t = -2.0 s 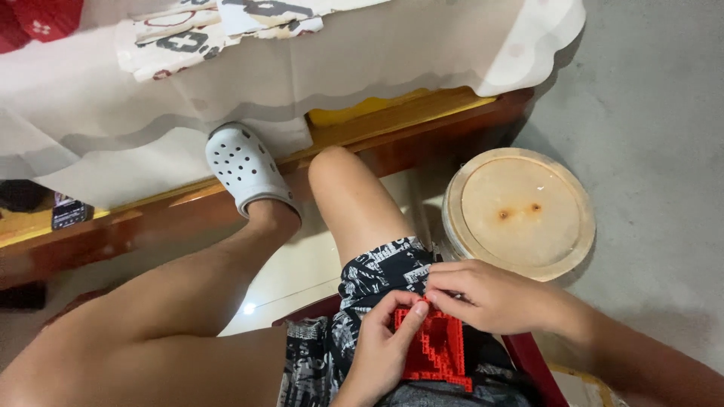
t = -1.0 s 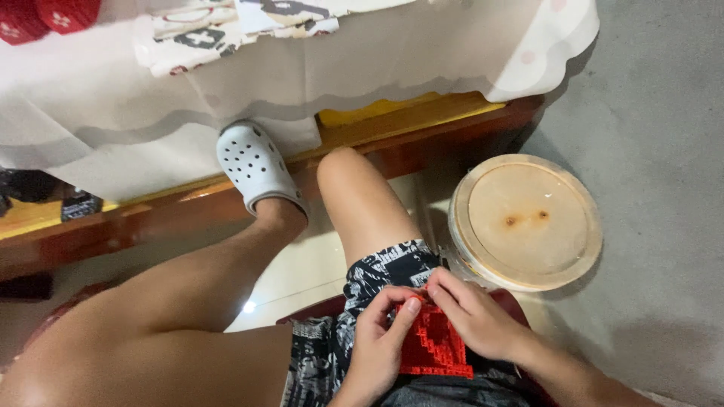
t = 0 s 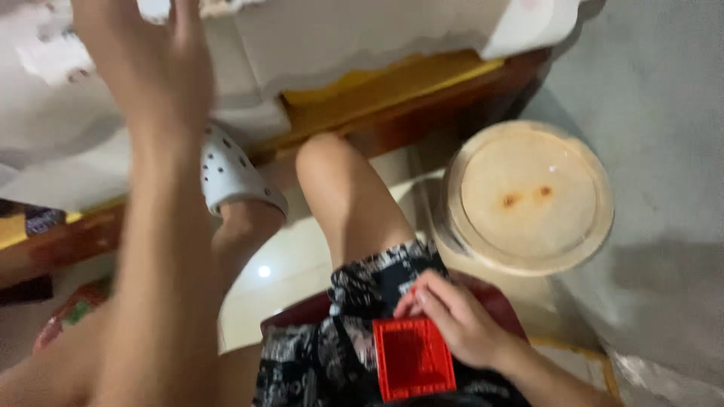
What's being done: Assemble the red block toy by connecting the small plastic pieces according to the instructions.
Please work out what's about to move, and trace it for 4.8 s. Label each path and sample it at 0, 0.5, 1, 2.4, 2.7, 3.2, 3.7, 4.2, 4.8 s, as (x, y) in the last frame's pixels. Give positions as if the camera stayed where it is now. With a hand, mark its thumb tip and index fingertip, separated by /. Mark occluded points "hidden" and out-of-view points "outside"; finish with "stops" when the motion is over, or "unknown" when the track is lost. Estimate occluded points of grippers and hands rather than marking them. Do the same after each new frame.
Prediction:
red block house with white cross: (414, 357) (419, 381) (433, 386) (419, 384) (414, 380) (412, 373) stops
tiny red brick: (414, 289) (442, 299) (489, 310) (472, 307) (460, 325) (440, 332) (432, 334) stops
left hand: (194, 8)/outside (420, 375)/(419, 317) outside/(438, 375) (433, 373)/(428, 359) (426, 348)/(430, 346) (420, 336)/(425, 328) stops
right hand: (418, 293)/(408, 308) (446, 306)/(432, 316) (488, 318)/(489, 324) (476, 325)/(469, 303) (464, 338)/(459, 321) (447, 340)/(441, 329) (439, 342)/(434, 333) stops

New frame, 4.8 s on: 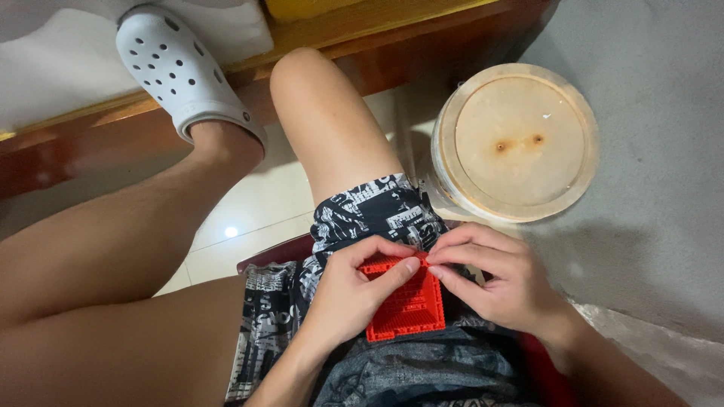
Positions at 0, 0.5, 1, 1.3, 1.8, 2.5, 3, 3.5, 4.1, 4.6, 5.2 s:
left hand: (415, 261)/(416, 259) (415, 262)/(417, 259) (416, 262)/(416, 259) (417, 263)/(417, 260) (416, 263)/(416, 261) (417, 262)/(418, 261) (416, 262)/(416, 262) (416, 262)/(416, 261) (417, 262)/(418, 263) (417, 264)/(418, 264) (428, 291)/(424, 278)
right hand: (432, 267)/(428, 260) (433, 267)/(429, 260) (433, 267)/(429, 261) (435, 268)/(430, 261) (435, 269)/(429, 260) (435, 268)/(427, 262) (435, 270)/(428, 263) (435, 270)/(428, 263) (435, 268)/(426, 261) (440, 268)/(430, 266) (443, 288)/(417, 250)

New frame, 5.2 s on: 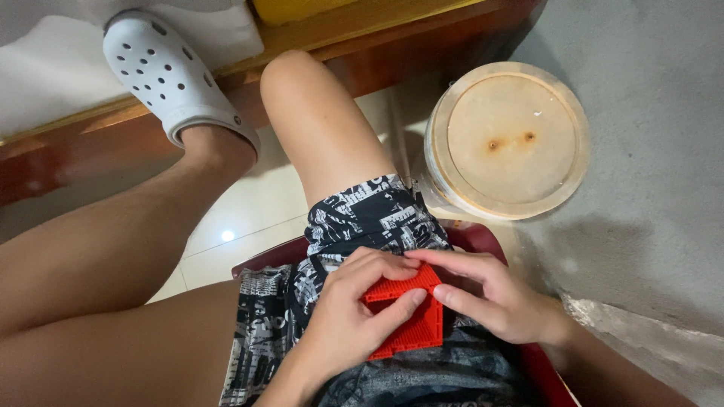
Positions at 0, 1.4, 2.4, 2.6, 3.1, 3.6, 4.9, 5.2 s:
red block house with white cross: (405, 312) (618, 336) (633, 239) (598, 189) (675, 202) (592, 206) (452, 64) (455, 80)
left hand: (421, 293)/(416, 281) outside (693, 398)/outside (645, 328)/(692, 92) (601, 351)/(558, 92) (692, 304)/(597, 152) (417, 163)/outside (409, 174)/outside
right hand: (436, 290)/(411, 252) (573, 347)/(609, 215) (582, 284)/(647, 134) (621, 304)/(609, 56) unknown

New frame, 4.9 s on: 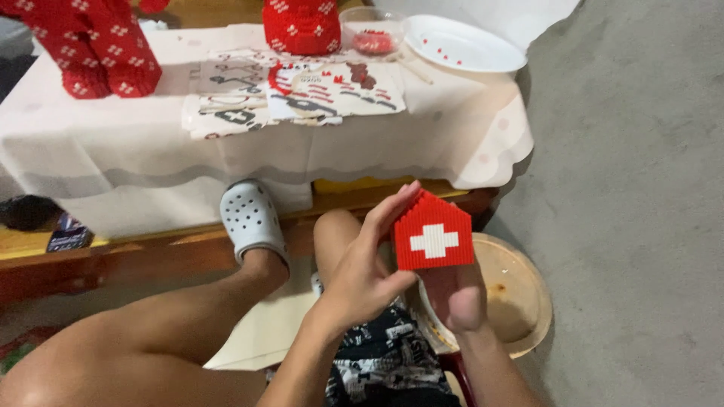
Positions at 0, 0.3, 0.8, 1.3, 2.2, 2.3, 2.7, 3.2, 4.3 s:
red block house with white cross: (433, 233) (430, 236) (432, 235) (436, 251) (433, 262) (427, 227) (346, 196) (301, 190) (402, 380)
curved red block strip: (274, 79) (274, 79) (274, 79) (274, 79) (274, 79) (274, 79) (274, 79) (264, 81) (424, 284)
left hand: (414, 270)/(409, 192) (411, 274)/(414, 210) (431, 281)/(418, 211) (419, 279)/(399, 201) (434, 271)/(416, 226) (415, 237)/(410, 201) (318, 173)/(336, 167) (260, 179)/(279, 158) (381, 343)/(392, 331)
right hand: (433, 290)/(418, 268) (459, 274)/(431, 235) (465, 245)/(451, 210) (485, 263)/(478, 215) (465, 255)/(454, 217) (447, 216)/(440, 186) (330, 133)/(322, 138) (282, 90)/(286, 97) (451, 311)/(438, 292)

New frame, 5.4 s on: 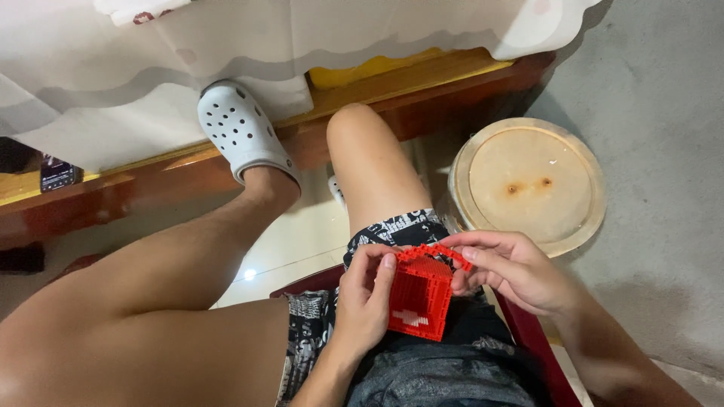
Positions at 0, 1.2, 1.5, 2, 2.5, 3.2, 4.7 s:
curved red block strip: (431, 250) (424, 236) (423, 229) (420, 222) (417, 222) (407, 230) (427, 233)
left hand: (390, 258)/(399, 257) (388, 255)/(396, 261) (393, 246)/(397, 254) (394, 238)/(399, 245) (394, 236)/(396, 245) (378, 237)/(398, 234) (397, 241)/(400, 237)
right hand: (465, 254)/(441, 245) (401, 251)/(405, 260) (401, 244)/(407, 254) (401, 235)/(411, 252) (401, 236)/(409, 251) (411, 234)/(404, 242) (405, 237)/(407, 249)

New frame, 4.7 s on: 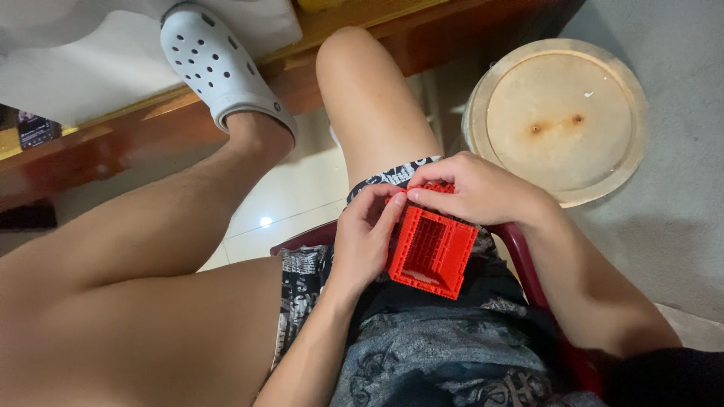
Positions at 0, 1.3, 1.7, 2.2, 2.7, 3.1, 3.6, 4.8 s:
red block house with white cross: (433, 252) (433, 252) (433, 252) (433, 252) (433, 252) (433, 252) (435, 252) (425, 238)
curved red block strip: (436, 188) (413, 163) (403, 156) (406, 183) (415, 204) (358, 194) (389, 274) (382, 266)
tiny red brick: hidden hidden hidden (418, 178) (425, 202) (439, 240) (514, 254) hidden
left hand: (401, 197)/(404, 192) (371, 188)/(387, 203) (361, 187)/(379, 203) (405, 193)/(404, 173) (411, 211)/(412, 206) (357, 201)/(365, 199) (386, 213)/(390, 222) (375, 207)/(386, 206)
right hand: (409, 193)/(411, 206) (429, 183)/(413, 179) (448, 167)/(431, 161) (426, 188)/(408, 181) (431, 210)/(426, 213) (444, 251)/(439, 250) (519, 264)/(492, 249) (464, 240)/(446, 236)

